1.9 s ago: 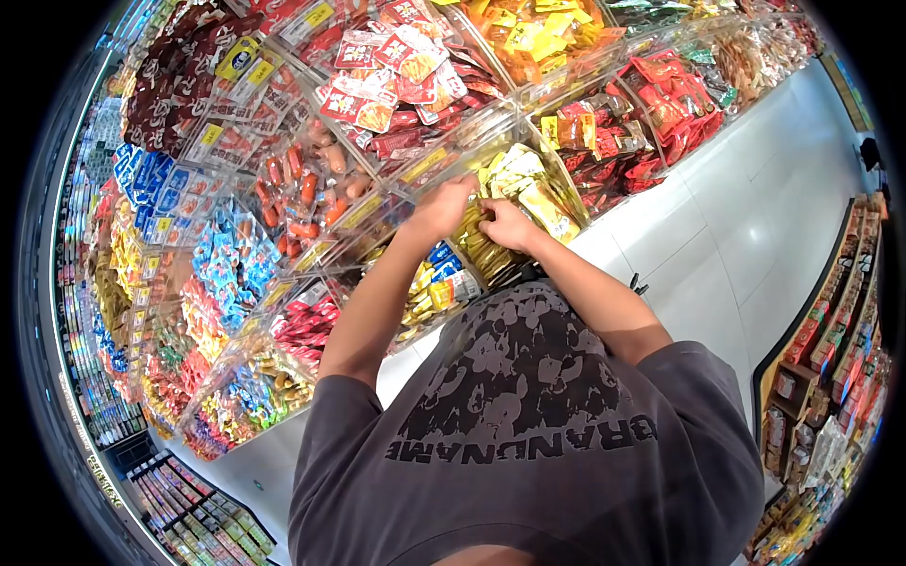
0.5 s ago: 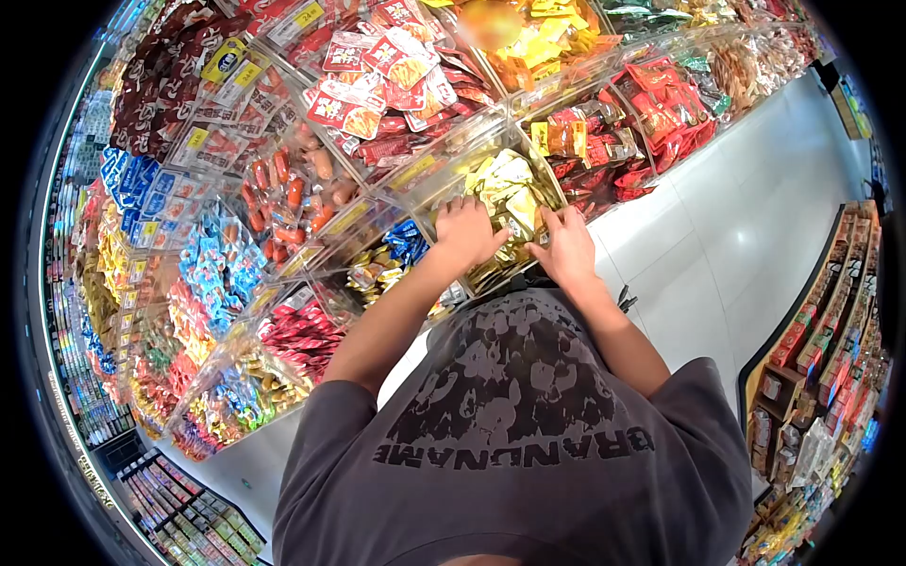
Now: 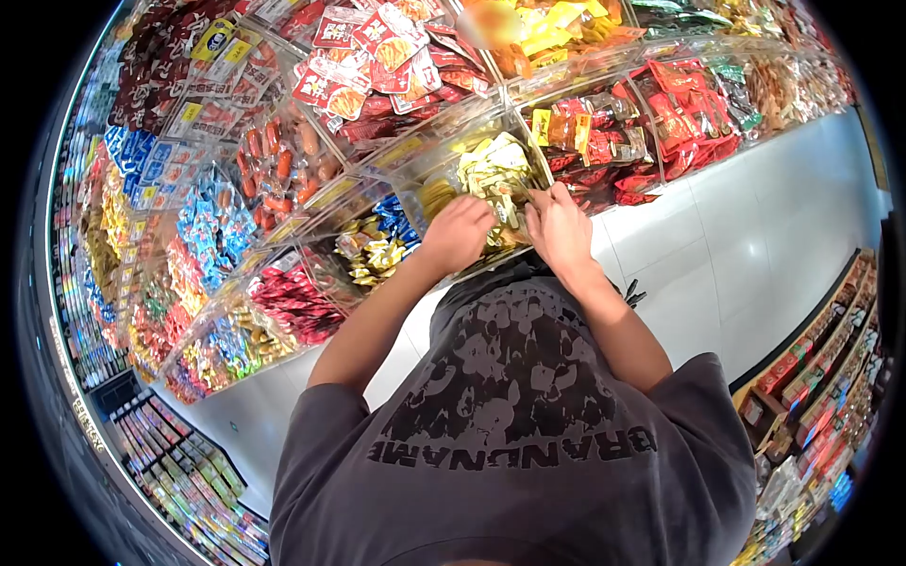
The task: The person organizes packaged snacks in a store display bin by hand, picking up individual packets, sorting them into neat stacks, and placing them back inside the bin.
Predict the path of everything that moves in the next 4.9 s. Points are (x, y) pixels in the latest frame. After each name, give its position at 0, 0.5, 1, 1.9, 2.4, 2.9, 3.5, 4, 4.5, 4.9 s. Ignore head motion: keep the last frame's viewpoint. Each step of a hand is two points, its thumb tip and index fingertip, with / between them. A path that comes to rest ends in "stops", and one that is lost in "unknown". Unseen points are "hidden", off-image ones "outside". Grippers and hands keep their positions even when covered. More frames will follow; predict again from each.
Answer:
gold snack packet: hidden (539, 157) (534, 156) (531, 148) (554, 134) (549, 139) (561, 152) (572, 167) (554, 182) (523, 192)
gold snack packet: hidden hidden hidden hidden hidden (502, 214) (497, 178) (517, 181) (495, 200) hidden
left hand: (485, 233)/(492, 223) (511, 245)/(473, 211) (489, 249)/(468, 214) (494, 239)/(472, 212) (493, 222)/(488, 186) (504, 229)/(498, 204) (510, 207)/(517, 201) (507, 180)/(503, 175) (477, 183)/(493, 154) (463, 176)/(522, 139)
right hand: (532, 209)/(535, 200) (553, 171)/(550, 156) (554, 173)/(549, 158) (548, 162)/(543, 148) (565, 146)/(562, 134) (560, 153)/(556, 136) (569, 159)/(563, 144) (586, 156)/(569, 151) (567, 177)/(550, 158) (541, 191)/(528, 168)

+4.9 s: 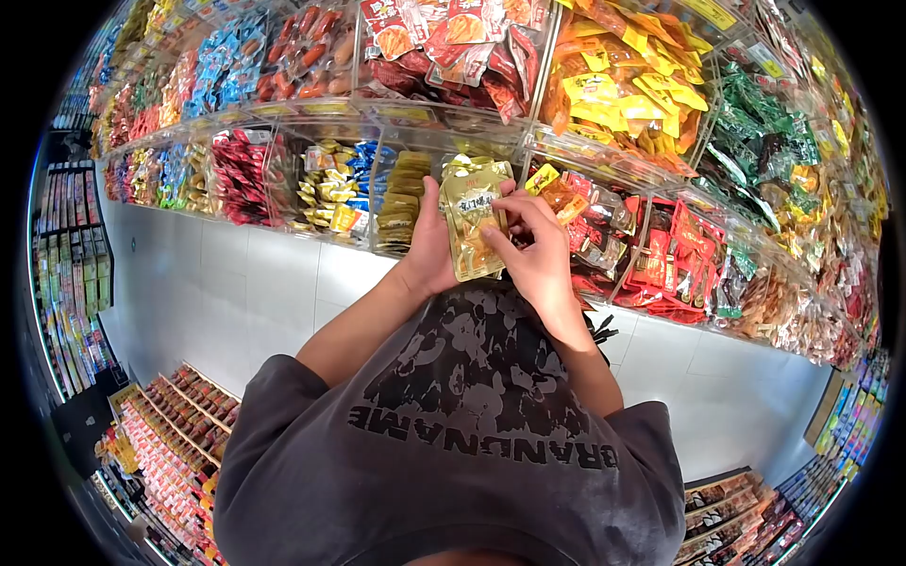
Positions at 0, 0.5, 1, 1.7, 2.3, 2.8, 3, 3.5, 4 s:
gold snack packet: (474, 224) (382, 199) (350, 205) (372, 217) (374, 206) (377, 204) hidden hidden hidden
gold snack packet: hidden hidden hidden (420, 190) (406, 188) (450, 197) (446, 196) (388, 193) (370, 189)
left hand: (435, 173)/(510, 180) (370, 169)/(399, 152) (338, 179)/(363, 159) (355, 179)/(399, 183) (382, 163)/(424, 170) (389, 163)/(426, 162) (379, 156)/(420, 161) (391, 179)/(423, 175) (380, 184)/(404, 164)
right hand: (491, 233)/(495, 207) (478, 218)/(480, 194) (450, 232)/(452, 223) (432, 215)/(439, 194) (390, 218)/(402, 195) (457, 188)/(461, 167) (450, 191)/(455, 166) (397, 205)/(424, 166) (440, 172)/(452, 132)

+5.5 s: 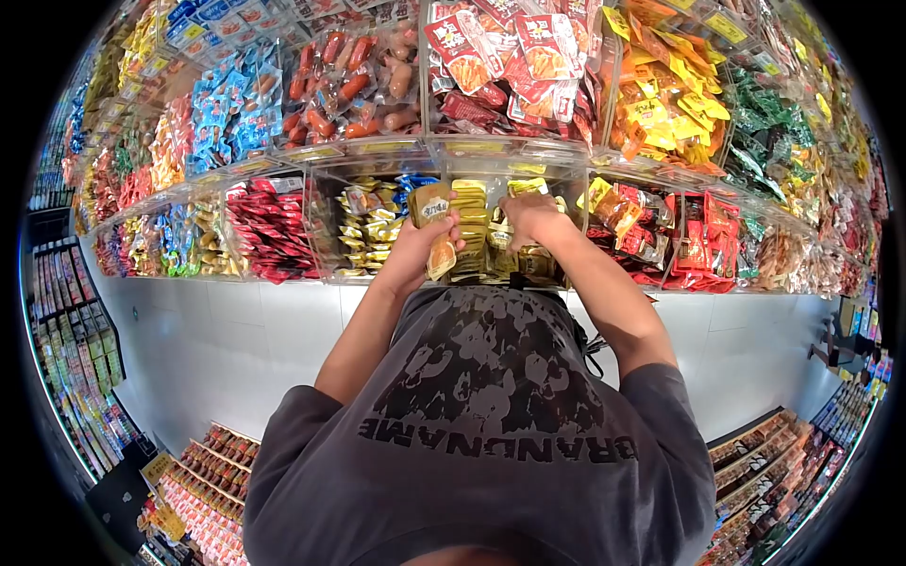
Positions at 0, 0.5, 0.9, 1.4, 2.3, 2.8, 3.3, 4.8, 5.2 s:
gold snack packet: (435, 228) (437, 225) (436, 225) (430, 223) (427, 222) (452, 229) (489, 224) hidden hidden
bunch of gold snack packets: (521, 226) (520, 226) (518, 225) (517, 223) (522, 222) (526, 213) (603, 224) (635, 218) (629, 217)
left hand: (451, 219)/(455, 197) (452, 217)/(454, 195) (454, 214)/(455, 194) (445, 213)/(448, 191) (442, 209)/(444, 189) (469, 221)/(473, 201) (506, 223)/(511, 205) (518, 243)/(533, 225) (514, 250)/(537, 232)
right hand: (515, 256)/(511, 211) (520, 260)/(513, 217) (521, 260)/(511, 218) (518, 264)/(508, 226) (523, 231)/(515, 171) (538, 223)/(529, 161) (605, 237)/(615, 191) (639, 212)/(669, 202) (645, 206)/(680, 204)

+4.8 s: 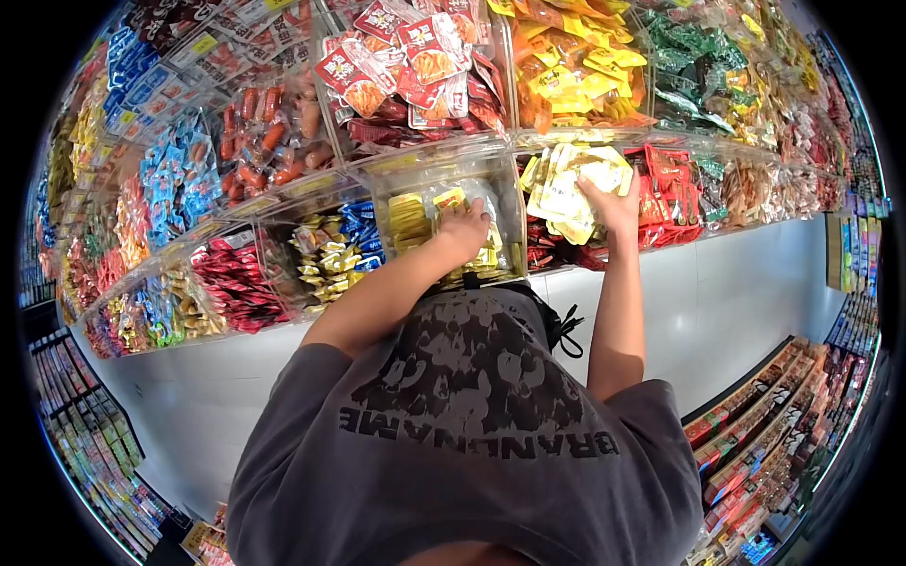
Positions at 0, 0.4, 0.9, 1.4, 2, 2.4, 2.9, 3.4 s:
bunch of yellow-edged snack packets: (478, 243) (481, 250) (479, 254) (476, 254) (476, 229) (484, 218) (437, 220) (420, 230)
left hand: (465, 244)/(477, 223) (463, 251)/(482, 228) (462, 249)/(484, 230) (463, 247)/(485, 228) (470, 228)/(486, 196) (476, 216)/(473, 175) (431, 212)/(424, 178) (402, 219)/(440, 192)
right hand: (577, 183)/(609, 164) (580, 176)/(619, 164) (591, 231)/(605, 221) (553, 267)/(559, 255) (554, 265)/(557, 254) (511, 254)/(520, 225) (461, 247)/(467, 200) (428, 272)/(439, 212)

